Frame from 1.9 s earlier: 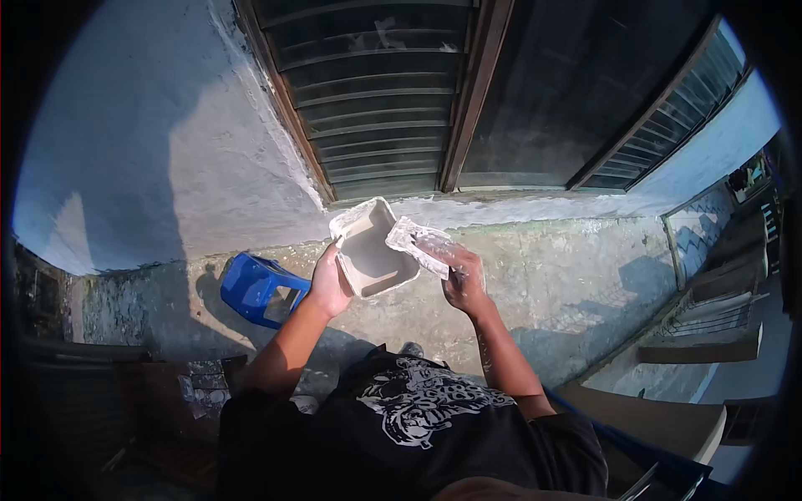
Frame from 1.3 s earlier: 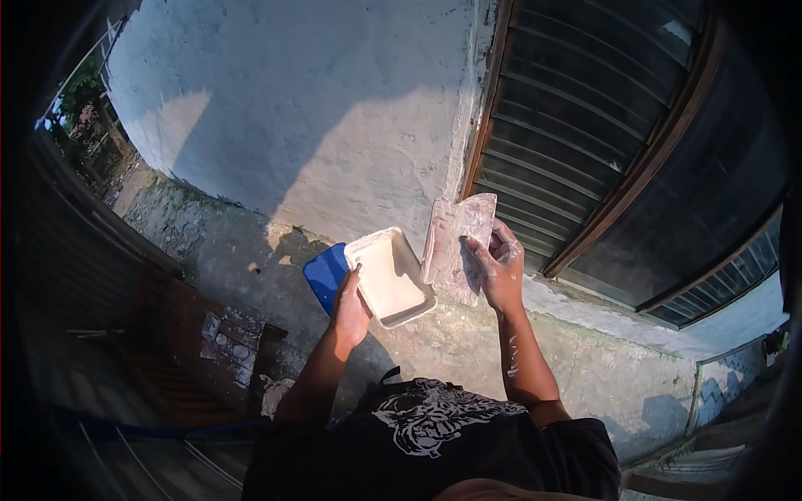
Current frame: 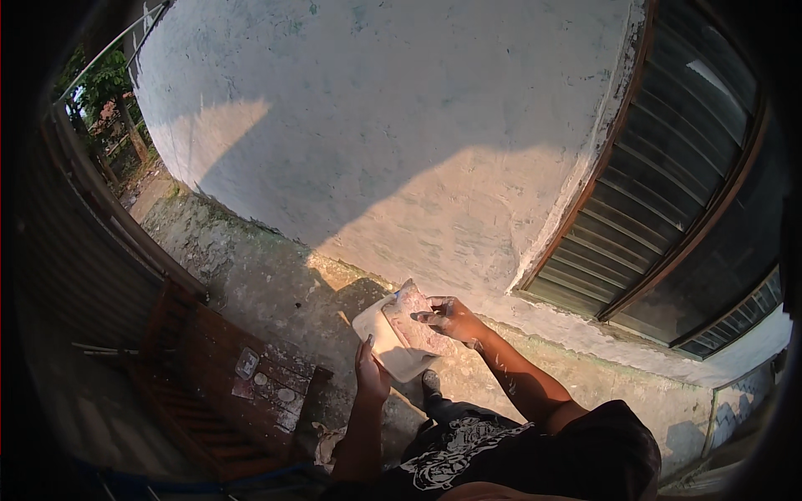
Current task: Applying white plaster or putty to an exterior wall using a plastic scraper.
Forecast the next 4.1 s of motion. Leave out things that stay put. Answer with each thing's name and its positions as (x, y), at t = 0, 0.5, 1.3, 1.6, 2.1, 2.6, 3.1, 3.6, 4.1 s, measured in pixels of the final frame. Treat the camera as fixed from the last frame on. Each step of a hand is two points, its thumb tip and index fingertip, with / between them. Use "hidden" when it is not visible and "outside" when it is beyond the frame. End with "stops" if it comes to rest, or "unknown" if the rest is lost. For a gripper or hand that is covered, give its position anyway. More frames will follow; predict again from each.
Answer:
white plastic putty tub: (395, 341) (353, 306) (365, 328) (360, 332) (320, 339) (305, 345) (299, 334) (291, 308) (273, 271)
plaster-stained pink plastic scraper: (416, 319) (373, 284) (383, 323) (379, 329) (336, 334) (318, 335) (309, 322) (287, 277) (272, 243)
blue plastic stool: (383, 319) (383, 319) (420, 342) (404, 339) (364, 313) (316, 306) (322, 298) (296, 279) (296, 279)
left hand: (367, 337)/(379, 325) (330, 305)/(342, 299) (348, 323)/(357, 323) (343, 325)/(353, 325) (301, 336)/(311, 335) (288, 345)/(296, 344) (284, 337)/(292, 333) (274, 315)/(281, 311) (257, 282)/(263, 275)
right hand: (418, 316)/(417, 311) (390, 270)/(385, 273) (426, 337)/(449, 340) (416, 331)/(428, 333) (375, 304)/(394, 301) (327, 294)/(345, 291) (340, 295)/(352, 294) (293, 271)/(294, 266) (278, 244)/(276, 225)

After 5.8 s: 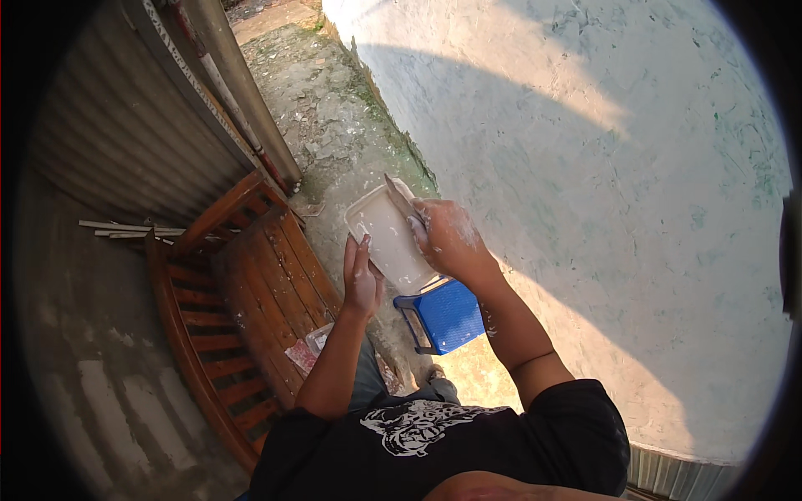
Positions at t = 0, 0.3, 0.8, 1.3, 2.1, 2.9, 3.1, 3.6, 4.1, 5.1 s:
white plastic putty tub: (392, 235) (368, 208) (402, 170) (529, 134) (664, 162) (710, 114) (708, 81) (687, 36) (671, 24) (660, 1)
plaster-stained pink plastic scraper: (403, 204) (380, 183) (446, 101) (587, 92) (706, 136) (745, 119) hidden hidden (695, 16) outside
left hand: (364, 239)/(368, 223) (332, 200)/(344, 190) (347, 145)/(375, 142) (482, 97)/(495, 108) (642, 106)/(642, 120) (695, 63)/(697, 81) (688, 38)/(694, 54) outside/(667, 13) outside/(645, 0) outside
right hand: (415, 225)/(416, 210) (388, 191)/(386, 175) (456, 115)/(457, 99) (596, 112)/(588, 101) (718, 162)/(709, 141) (751, 119)/(744, 114) unknown

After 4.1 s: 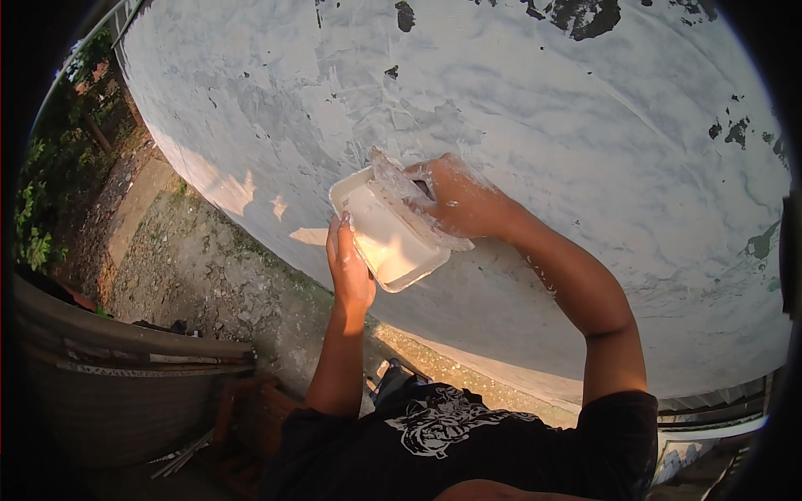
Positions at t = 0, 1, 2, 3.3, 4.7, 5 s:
white plastic putty tub: (388, 229) (355, 253) (358, 245) (372, 242) (409, 214) (390, 212)
plaster-stained pink plastic scraper: (410, 198) (361, 236) (386, 204) (440, 146) (574, 109) outside
left hand: (340, 217)/(358, 204) (296, 247)/(322, 227) (306, 246)/(326, 228) (306, 232)/(338, 210) (346, 191)/(388, 179) (329, 192)/(365, 180)
right hand: (411, 203)/(406, 174) (354, 238)/(349, 204) (386, 210)/(387, 176) (452, 140)/(439, 130) (569, 152)/(556, 125) (582, 69)/(567, 13)

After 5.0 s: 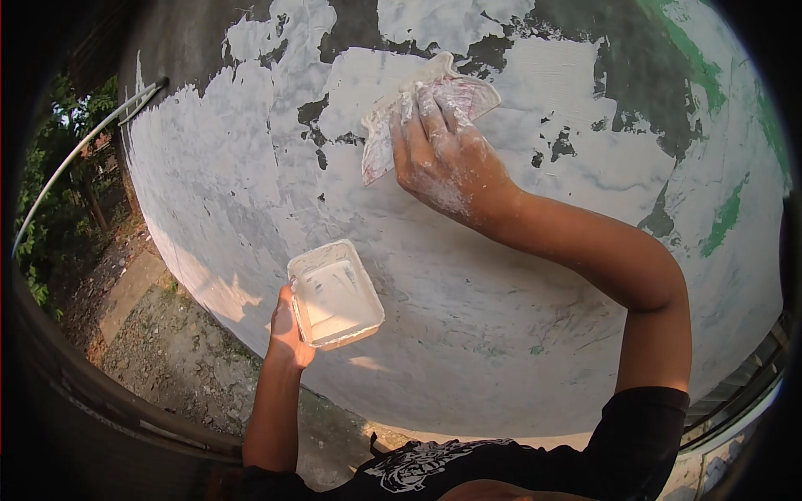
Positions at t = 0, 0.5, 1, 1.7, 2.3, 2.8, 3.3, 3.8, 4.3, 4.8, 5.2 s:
white plastic putty tub: (335, 296) (316, 288) (304, 275) (301, 285) (312, 296) (328, 303) (328, 301) (317, 301) (309, 309) (295, 312) (271, 324)
plaster-stained pink plastic scraper: (424, 114) (411, 136) (425, 154) (412, 85) (340, 213) (339, 275) (350, 263) (343, 206) (331, 123) (308, 102) (308, 187)
left hand: (291, 281)/(316, 274) (273, 275)/(297, 267) (262, 267)/(286, 257) (258, 276)/(283, 267) (266, 288)/(290, 278) (281, 291)/(295, 281) (280, 287)/(299, 278) (264, 295)/(286, 282) (260, 308)/(279, 294) (252, 311)/(271, 297) (227, 326)/(245, 310)
right hand: (429, 169)/(408, 134) (414, 183)/(394, 155) (430, 203)/(405, 177) (411, 132)/(403, 102) (361, 222)/(360, 193) (345, 279)/(339, 239) (347, 249)/(346, 228) (345, 188)/(345, 158) (329, 169)/(318, 153) (300, 134)/(300, 121) (296, 215)/(299, 207)

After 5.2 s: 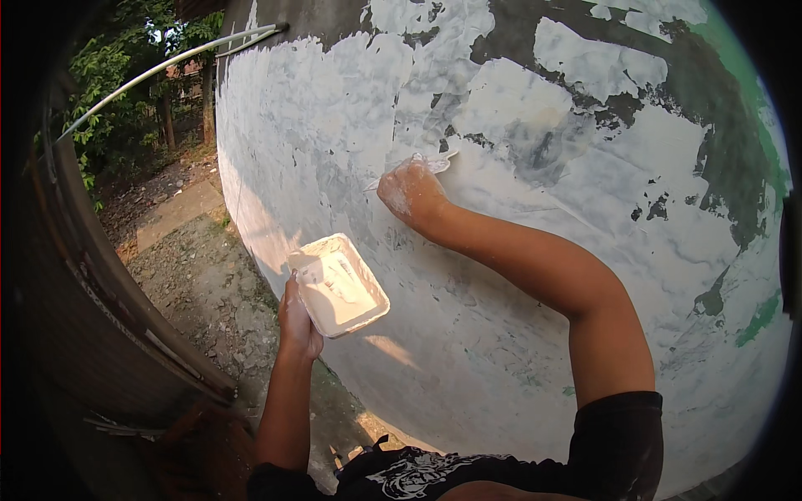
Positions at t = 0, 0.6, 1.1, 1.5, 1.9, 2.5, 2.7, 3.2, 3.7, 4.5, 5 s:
white plastic putty tub: (338, 286) (343, 287) (347, 283) (354, 288) (365, 288) (352, 289) (345, 289) (365, 292) (402, 312) (384, 300) (377, 303)
plaster-stained pink plastic scraper: (419, 169) (430, 152) (445, 186) (482, 189) (486, 142) (463, 141) (442, 199) (414, 260) (413, 280) (408, 284) (398, 286)
left hand: (293, 272)/(315, 263) (298, 273)/(322, 266) (307, 268)/(329, 261) (312, 273)/(333, 265) (324, 273)/(344, 266) (312, 273)/(334, 266) (302, 275)/(326, 267) (322, 281)/(338, 273) (364, 295)/(370, 285) (348, 288)/(358, 279) (341, 291)/(352, 287)
right hand: (399, 191)/(403, 185) (411, 181)/(416, 181) (421, 221)/(421, 218) (467, 225)/(465, 212) (459, 193)/(458, 186) (454, 185)/(455, 179) (427, 242)/(429, 241) (405, 242)/(413, 225) (419, 287)/(417, 274) (402, 275)/(411, 257) (396, 285)/(404, 267)

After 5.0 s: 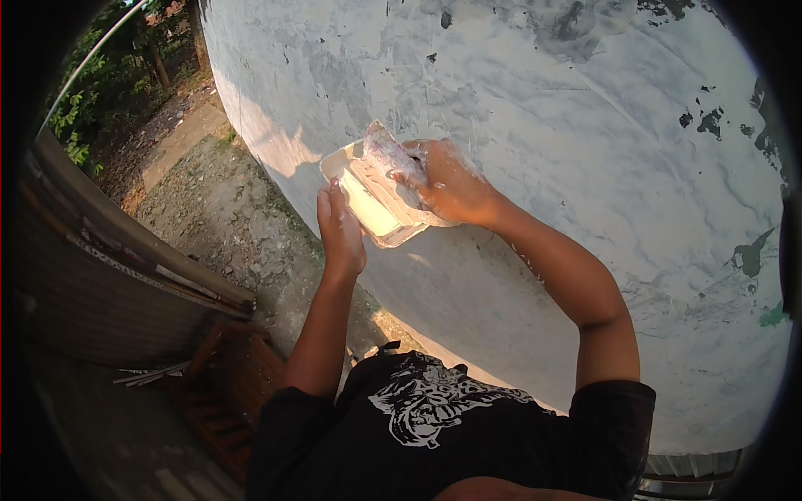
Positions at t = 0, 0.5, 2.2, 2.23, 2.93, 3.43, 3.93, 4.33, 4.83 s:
white plastic putty tub: (375, 194) (369, 193) (375, 197) (373, 197) (300, 210) (303, 213) (310, 216) (327, 216) (364, 213)
plaster-stained pink plastic scraper: (396, 173) (386, 175) (445, 119) (446, 111) (443, 117) (426, 104) (453, 28) (414, 80) (444, 90)
left hand: (333, 183)/(347, 178) (324, 183)/(338, 180) (321, 183)/(349, 171) (320, 184)/(348, 171) (254, 215)/(274, 197) (259, 218)/(279, 202) (263, 214)/(284, 198) (283, 213)/(304, 200) (318, 207)/(339, 195)
right hand: (393, 171)/(404, 151) (391, 182)/(396, 156) (451, 105)/(451, 91) (456, 95)/(455, 81) (418, 172)/(422, 168) (412, 143)/(397, 124) (432, 67)/(437, 65) (408, 115)/(412, 107) (442, 125)/(448, 114)

